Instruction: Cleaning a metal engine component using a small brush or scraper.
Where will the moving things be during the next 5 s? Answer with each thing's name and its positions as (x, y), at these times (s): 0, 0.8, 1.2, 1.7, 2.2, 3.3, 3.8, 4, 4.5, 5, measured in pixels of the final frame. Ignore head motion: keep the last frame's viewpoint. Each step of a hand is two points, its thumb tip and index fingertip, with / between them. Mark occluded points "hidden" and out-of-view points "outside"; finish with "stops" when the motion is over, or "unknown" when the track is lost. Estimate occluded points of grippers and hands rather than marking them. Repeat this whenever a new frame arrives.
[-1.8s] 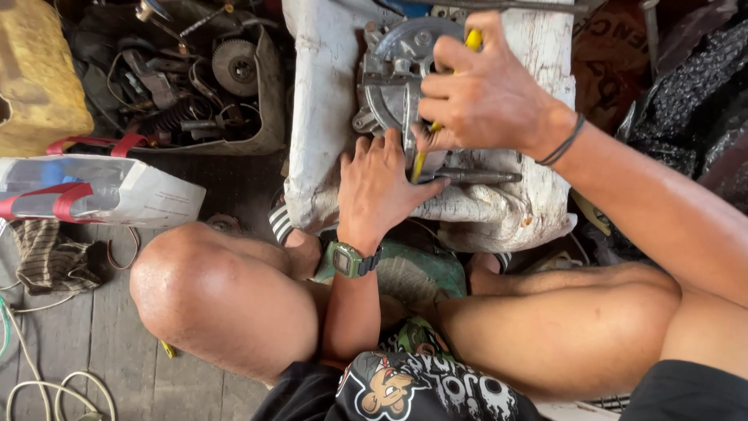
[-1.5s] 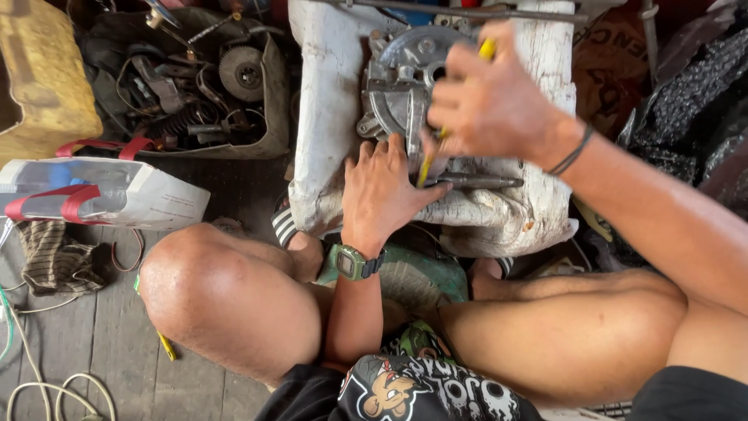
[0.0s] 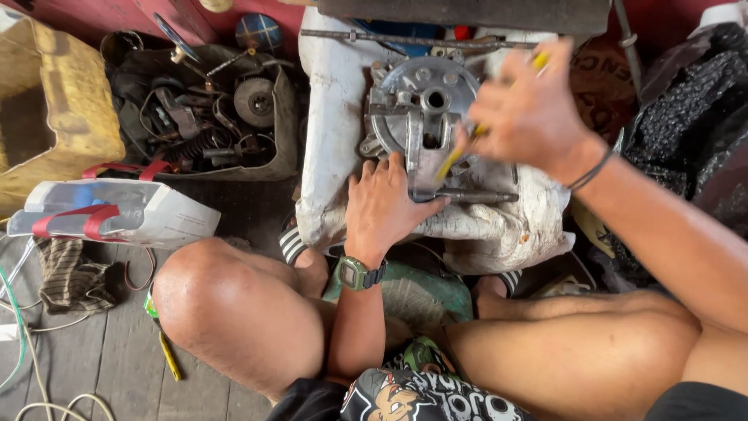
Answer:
yellow-handled small wire brush: (486, 122) (496, 127) (504, 103) (470, 142) (504, 108) (492, 131) (515, 131) (502, 144) (514, 132) (500, 169)
right hand: (454, 108)/(496, 117) (446, 166)/(488, 125) (444, 149)/(489, 104) (434, 173)/(471, 135) (448, 151)/(495, 119) (444, 161)/(484, 124) (466, 162)/(504, 135) (462, 169)/(499, 144) (485, 156)/(510, 137) (512, 181)/(512, 179)

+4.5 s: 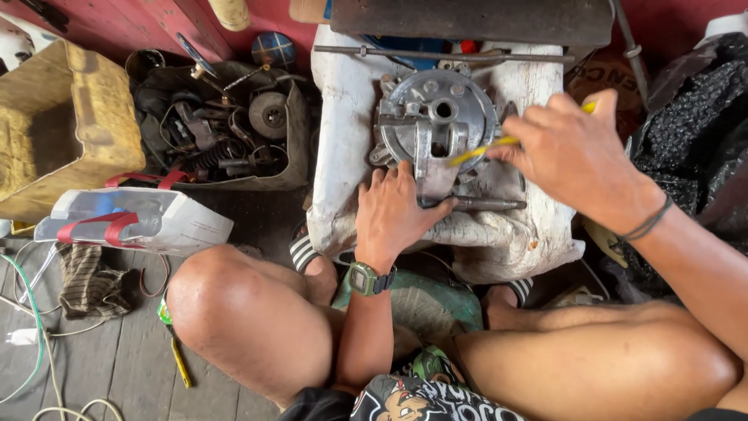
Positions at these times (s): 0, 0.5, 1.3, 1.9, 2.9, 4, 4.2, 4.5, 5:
yellow-handled small wire brush: (519, 137) (505, 174) (505, 175) (512, 175) (491, 207) (485, 202) (487, 204) (487, 205) (489, 194)
right hand: (490, 161)/(515, 142) (517, 185)/(518, 183) (499, 189)/(519, 191) (505, 187)/(525, 188) (499, 210)/(515, 207) (492, 206)/(510, 200) (494, 208)/(512, 203) (495, 210)/(509, 204) (493, 197)/(509, 195)

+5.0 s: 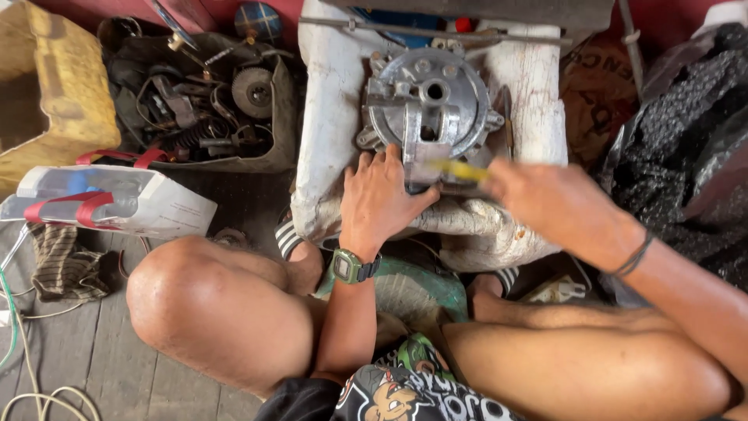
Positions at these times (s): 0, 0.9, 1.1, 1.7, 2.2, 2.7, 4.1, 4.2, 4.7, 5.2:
yellow-handled small wire brush: (486, 177) (470, 183) (472, 186) (476, 173) (472, 184) (477, 178) (482, 168) (484, 164) (488, 165) (490, 161)
right hand: (490, 180)/(506, 178) (478, 192)/(495, 184) (478, 189)/(493, 181) (484, 183)/(499, 179) (482, 191)/(497, 184) (485, 184)/(502, 182) (485, 181)/(497, 181) (486, 179)/(498, 177) stops

